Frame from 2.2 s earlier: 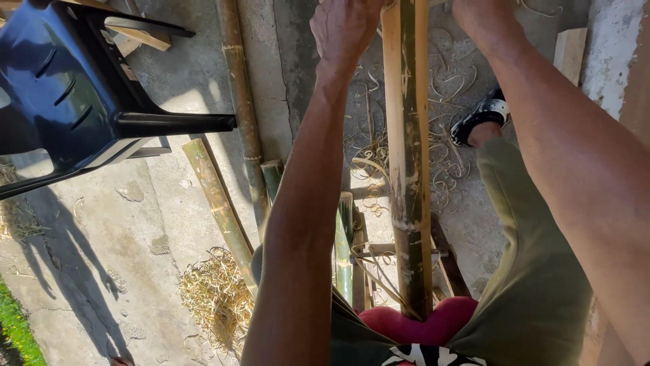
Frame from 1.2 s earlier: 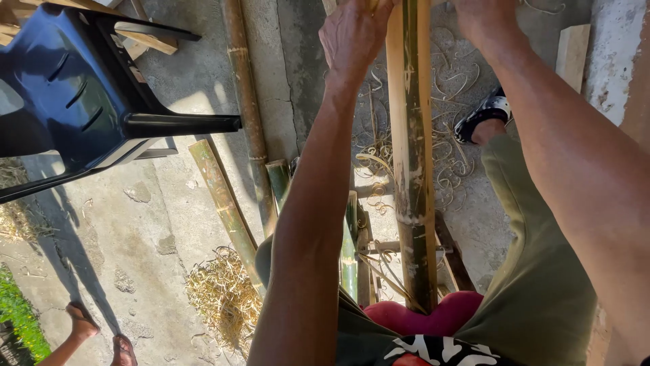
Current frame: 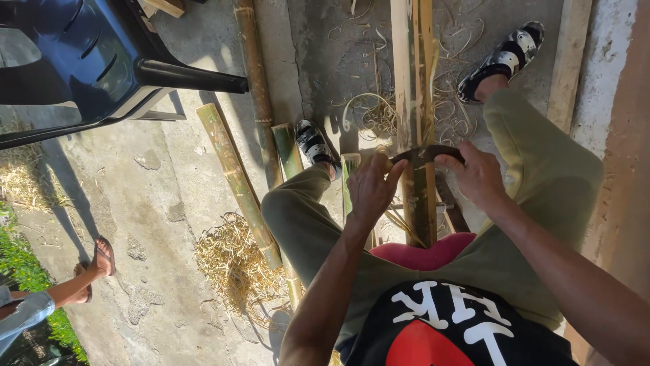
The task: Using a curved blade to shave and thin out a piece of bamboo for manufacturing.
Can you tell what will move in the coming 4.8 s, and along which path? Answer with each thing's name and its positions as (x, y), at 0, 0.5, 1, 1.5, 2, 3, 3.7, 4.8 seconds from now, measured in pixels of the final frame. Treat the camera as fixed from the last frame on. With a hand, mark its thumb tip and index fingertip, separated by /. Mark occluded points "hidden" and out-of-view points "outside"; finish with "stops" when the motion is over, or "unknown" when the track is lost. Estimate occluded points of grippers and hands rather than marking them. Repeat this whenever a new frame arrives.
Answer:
curved blade with yellow handle: (421, 154) (431, 33) (430, 48) (429, 63) (431, 184) (424, 197) (427, 196) (431, 170)
left hand: (405, 165)/(387, 170) (412, 46)/(393, 48) unknown
right hand: (437, 160)/(456, 161) (451, 40)/(465, 43) outside (452, 74)/(465, 69) (455, 184)/(474, 181) (448, 199)/(462, 196) (449, 199)/(461, 194) (488, 155)/(493, 140)

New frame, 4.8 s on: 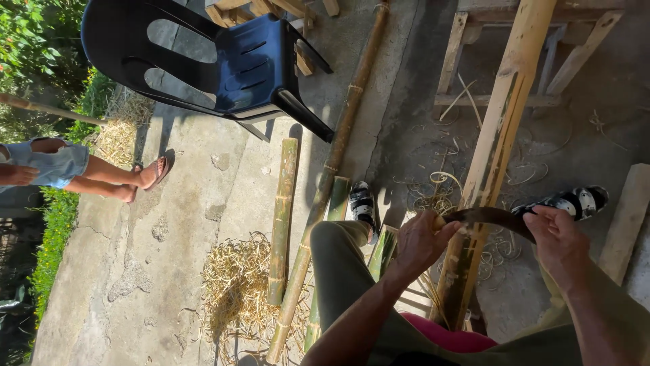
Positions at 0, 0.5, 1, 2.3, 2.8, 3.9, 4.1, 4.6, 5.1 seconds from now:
curved blade with yellow handle: (475, 215) (480, 174) (509, 62) (502, 137) (488, 188) (504, 83) (504, 110) (483, 214) (506, 78)
left hand: (456, 225)/(438, 226) (464, 181)/(445, 183) (488, 68)/(468, 69) (485, 140)/(468, 136) (475, 191)/(458, 186) (490, 88)/(471, 87) (494, 110)/(475, 107) (472, 207)/(455, 202) (493, 82)/(474, 80)
right hand: (528, 216)/(533, 209) (494, 182)/(501, 181) (520, 67)/(524, 71) (513, 141)/(523, 147) (503, 201)/(506, 211) (511, 92)/(520, 91) (511, 116)/(522, 120) (493, 216)/(503, 223) (515, 86)/(521, 86)

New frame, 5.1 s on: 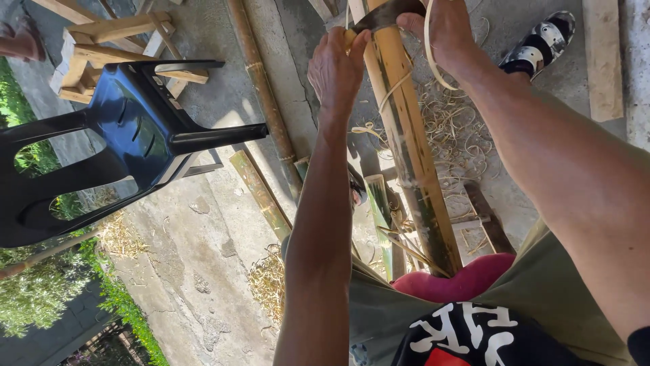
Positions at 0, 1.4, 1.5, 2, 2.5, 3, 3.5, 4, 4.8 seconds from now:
curved blade with yellow handle: (382, 15) (409, 60) (415, 77) (444, 186) (428, 162) (425, 157) (443, 230) (440, 223) (436, 218)
left hand: (369, 34)/(348, 40) (395, 79)/(374, 83) (401, 93)/(380, 96) (433, 205)/(412, 204) (415, 181)/(397, 183) (411, 186)/(394, 190) (423, 246)/(409, 244) (420, 238)/(405, 239) (420, 235)/(405, 235)
right hand: (399, 20)/(409, 10) (422, 65)/(439, 57) (428, 78)/(447, 73) (461, 189)/(472, 184) (443, 164)/(462, 157) (438, 168)/(463, 165) (457, 229)/(468, 219) (455, 222)/(478, 218) (456, 220)/(481, 221)

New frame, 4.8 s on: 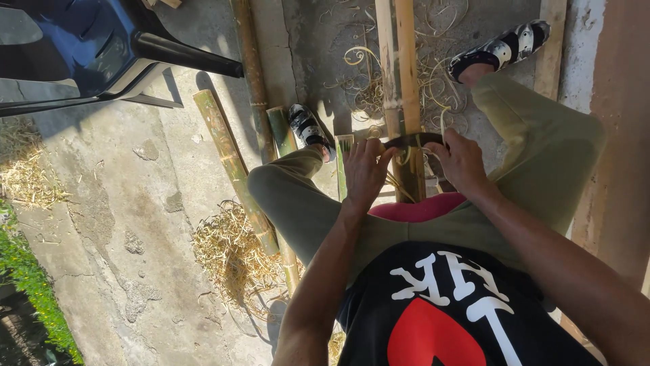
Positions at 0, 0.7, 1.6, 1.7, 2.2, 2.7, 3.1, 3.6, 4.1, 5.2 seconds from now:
curved blade with yellow handle: (411, 140) (411, 95) (407, 153) (403, 172) (405, 101) (413, 77) (418, 142) (228, 132) (165, 172) hidden
small bunch of curly bamboo shavings: hidden hidden hidden hidden hidden hidden hidden (415, 189) (448, 191) hidden
left hand: (395, 150)/(381, 151) (390, 109)/(376, 110) (387, 157)/(374, 157) (385, 169)/(372, 170) (386, 117)/(372, 120) (392, 94)/(377, 96) (401, 155)/(383, 156) (235, 176)/(251, 183) (169, 191)/(194, 190) outside
right hand: (427, 147)/(447, 151) (424, 105)/(448, 108) (427, 157)/(440, 157) (426, 170)/(439, 173) (420, 114)/(443, 116) (427, 84)/(442, 83) (435, 151)/(445, 150) (411, 198)/(406, 177) (455, 187)/(442, 194) unknown

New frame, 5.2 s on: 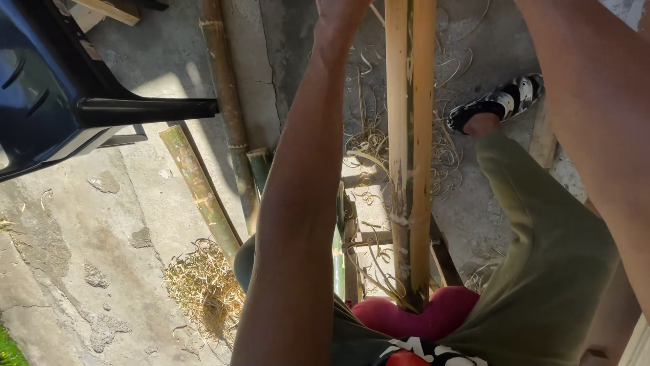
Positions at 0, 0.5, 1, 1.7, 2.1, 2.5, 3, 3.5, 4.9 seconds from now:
curved blade with yellow handle: hidden hidden hidden (423, 247) (428, 73) (430, 99) (433, 130) (430, 274) (423, 30)

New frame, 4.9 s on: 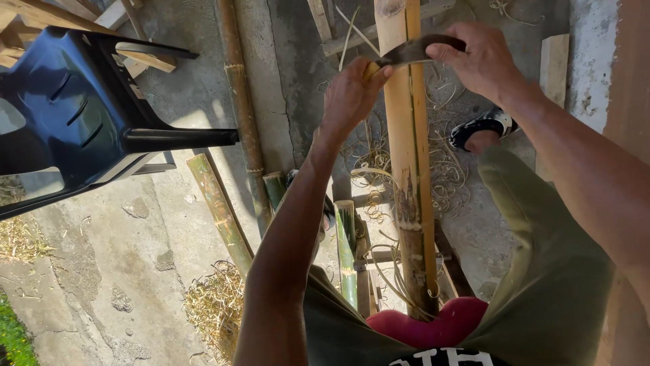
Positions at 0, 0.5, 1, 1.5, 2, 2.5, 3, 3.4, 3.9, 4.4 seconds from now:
curved blade with yellow handle: (411, 51) hidden hidden hidden (403, 23) (408, 31) (423, 112) (423, 186) (407, 38) (395, 39)
left hand: (392, 73)/(373, 80) outside (385, 16)/(364, 20) outside (391, 32)/(369, 32) (394, 46)/(372, 46) (401, 131)/(378, 126) (404, 204)/(386, 197) (387, 56)/(366, 53) (389, 54)/(367, 45)

